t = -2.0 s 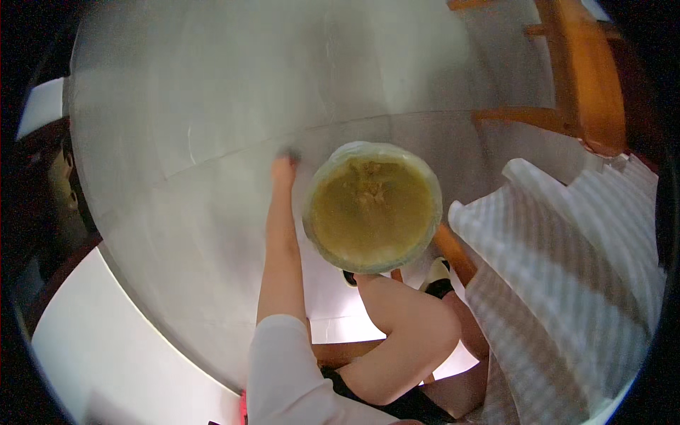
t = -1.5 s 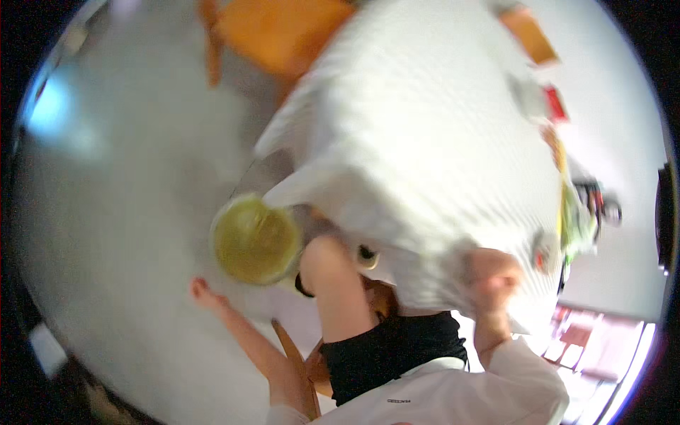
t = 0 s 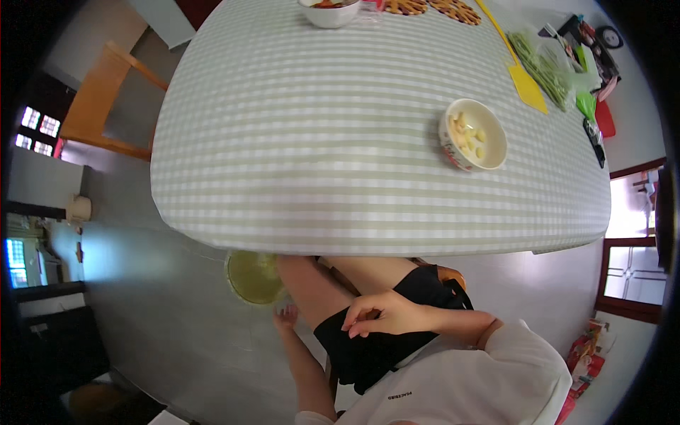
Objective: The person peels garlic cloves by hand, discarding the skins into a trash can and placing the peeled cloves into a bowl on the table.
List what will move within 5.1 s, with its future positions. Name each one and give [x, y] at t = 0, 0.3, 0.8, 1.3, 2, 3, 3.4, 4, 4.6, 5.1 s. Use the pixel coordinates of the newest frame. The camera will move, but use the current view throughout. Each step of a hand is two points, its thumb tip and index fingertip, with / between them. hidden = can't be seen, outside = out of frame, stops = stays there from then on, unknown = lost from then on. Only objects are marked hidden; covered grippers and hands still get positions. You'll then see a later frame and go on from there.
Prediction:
small garlic clove: hidden hidden [293, 340] [279, 362] [277, 348] [280, 359] [284, 364] [285, 352] [287, 355] [281, 350]
left hand: [272, 305]/[283, 306] [276, 294]/[281, 294] [298, 326]/[298, 322] [284, 364]/[275, 361] [263, 359]/[261, 355] [272, 361]/[285, 349] [274, 365]/[299, 360] [280, 355]/[293, 355] [273, 356]/[294, 352] [287, 351]/[276, 352]
right hand: [356, 334]/[351, 328] [349, 326]/[345, 322] [301, 337]/[289, 335] [283, 362]/[273, 358] [283, 352]/[275, 349] [286, 356]/[273, 356] [288, 364]/[289, 360] [288, 353]/[290, 349] [289, 354]/[294, 354] [285, 348]/[277, 344]

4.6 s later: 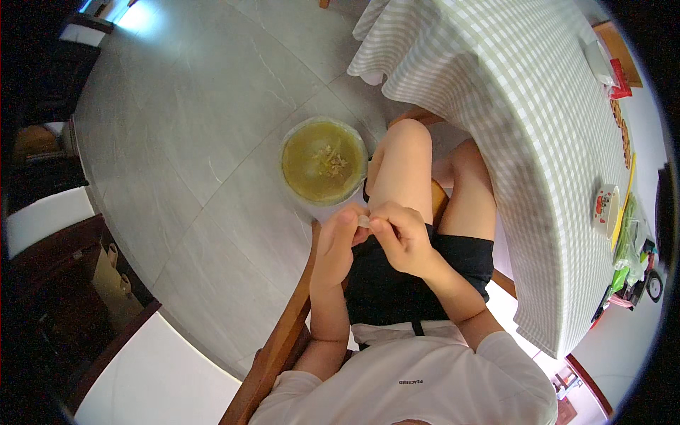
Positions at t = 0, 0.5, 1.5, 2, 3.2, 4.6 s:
small garlic clove: [363, 221] [367, 210] [374, 212] [374, 213] [373, 205] [369, 210]
left hand: [345, 209]/[367, 224] [368, 216]/[359, 208] [362, 215]/[363, 204] [366, 213]/[363, 207] [312, 161]/[311, 159] [358, 209]/[361, 199]
right hand: [372, 222]/[372, 226] [378, 211]/[371, 198] [377, 216]/[372, 199] [386, 212]/[373, 202] [386, 205]/[368, 196] [375, 213]/[374, 203]

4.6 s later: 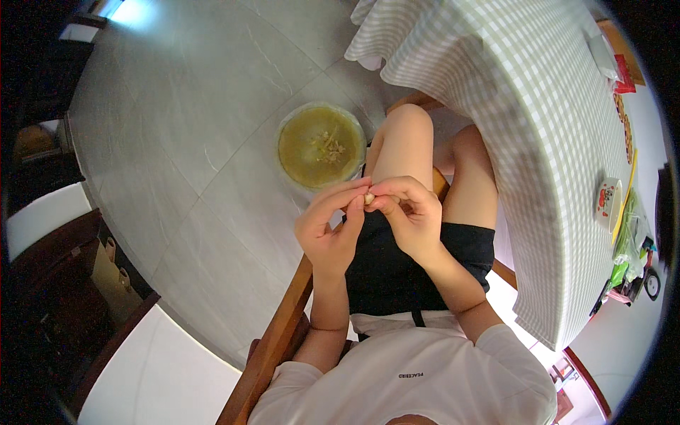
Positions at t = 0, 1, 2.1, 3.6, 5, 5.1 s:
small garlic clove: [369, 198] [367, 197] [376, 187] [600, 206] hidden hidden
garlic piece with papery skin and stem: hidden hidden hidden hidden [388, 177] [355, 196]
left hand: [357, 196]/[360, 186] [358, 196]/[356, 188] [355, 191]/[358, 190] [290, 155]/[289, 154] [378, 178]/[379, 168] [339, 182]/[347, 183]
right hand: [375, 200]/[374, 190] [373, 201]/[369, 188] [382, 191]/[381, 180] [602, 214]/[604, 208] [411, 189]/[410, 183] [367, 191]/[365, 190]

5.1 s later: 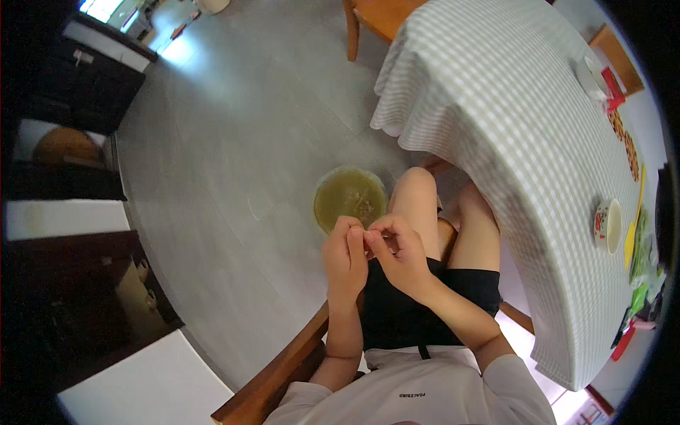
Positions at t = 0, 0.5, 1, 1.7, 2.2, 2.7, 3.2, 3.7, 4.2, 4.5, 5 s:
garlic piece with papery skin and stem: [365, 235] [351, 232] [360, 224] [358, 215] [362, 216] [348, 211] [349, 210] [355, 209] [347, 212] [346, 207] [341, 210]
left hand: [353, 223]/[360, 226] [336, 222]/[356, 237] [346, 221]/[359, 227] [351, 226]/[349, 204] [355, 227]/[354, 208] [339, 217]/[338, 210] [336, 213]/[334, 209] [339, 212]/[337, 205] [344, 216]/[344, 215] [342, 215]/[342, 211] [338, 217]/[336, 202]
right hand: [375, 231]/[374, 231] [356, 226]/[360, 248] [368, 219]/[364, 240] [360, 222]/[361, 210] [363, 224]/[364, 213] [352, 216]/[346, 204] [351, 212]/[349, 201] [356, 202]/[356, 201] [347, 208]/[350, 207] [348, 207]/[347, 202] [353, 205]/[344, 198]

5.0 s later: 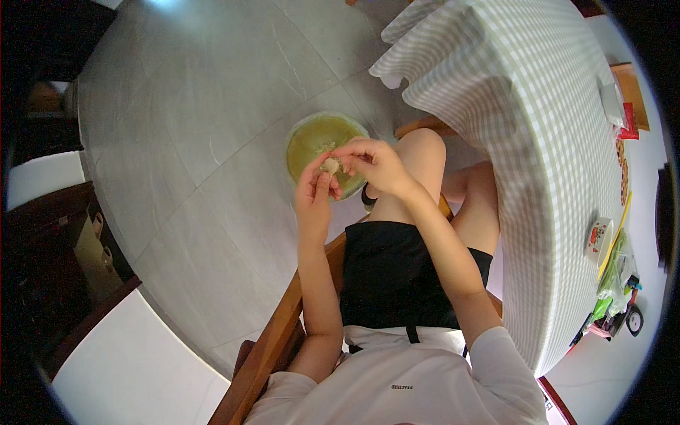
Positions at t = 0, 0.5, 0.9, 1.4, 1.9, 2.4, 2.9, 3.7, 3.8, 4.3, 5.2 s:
garlic piece with papery skin and stem: [330, 166] [314, 166] [335, 166] [333, 175] [334, 173] [326, 171] [328, 175] [325, 174] [326, 172] [332, 177] [340, 173]
left hand: [328, 174]/[326, 155] [316, 172]/[313, 159] [333, 171]/[327, 161] [328, 175]/[327, 172] [333, 176]/[328, 169] [322, 174]/[320, 163] [331, 177]/[325, 166] [317, 171]/[323, 176] [315, 170]/[330, 178] [318, 175]/[335, 191] [333, 170]/[341, 172]
right hand: [345, 161]/[335, 152] [333, 160]/[330, 146] [346, 174]/[343, 168] [342, 182]/[343, 183] [343, 181]/[348, 177] [341, 177]/[340, 180] [341, 177]/[338, 176] [331, 173]/[338, 174] [332, 174]/[341, 177] [348, 162]/[347, 180] [347, 170]/[349, 185]

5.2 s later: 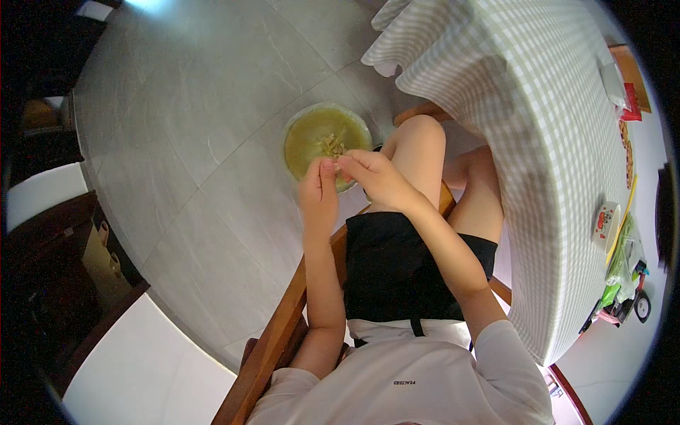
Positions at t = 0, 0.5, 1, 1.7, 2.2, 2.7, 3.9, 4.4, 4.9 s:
garlic piece with papery skin and stem: [336, 165] [336, 163] [327, 166] [317, 165] [319, 166] [314, 176] [323, 163] [307, 163] [313, 160]
left hand: [329, 162]/[337, 164] [325, 160]/[335, 164] [317, 158]/[327, 166] [313, 164]/[315, 163] [311, 164]/[318, 166] [301, 168]/[311, 163] [313, 165]/[313, 161] [301, 168]/[300, 167] [307, 167]/[310, 168]
right hand: [342, 161]/[346, 176] [342, 169]/[347, 168] [343, 169]/[343, 161] [320, 160]/[322, 159] [330, 151]/[325, 159] [320, 151]/[321, 150] [328, 165]/[324, 163] [313, 161]/[311, 156] [319, 164]/[316, 152]

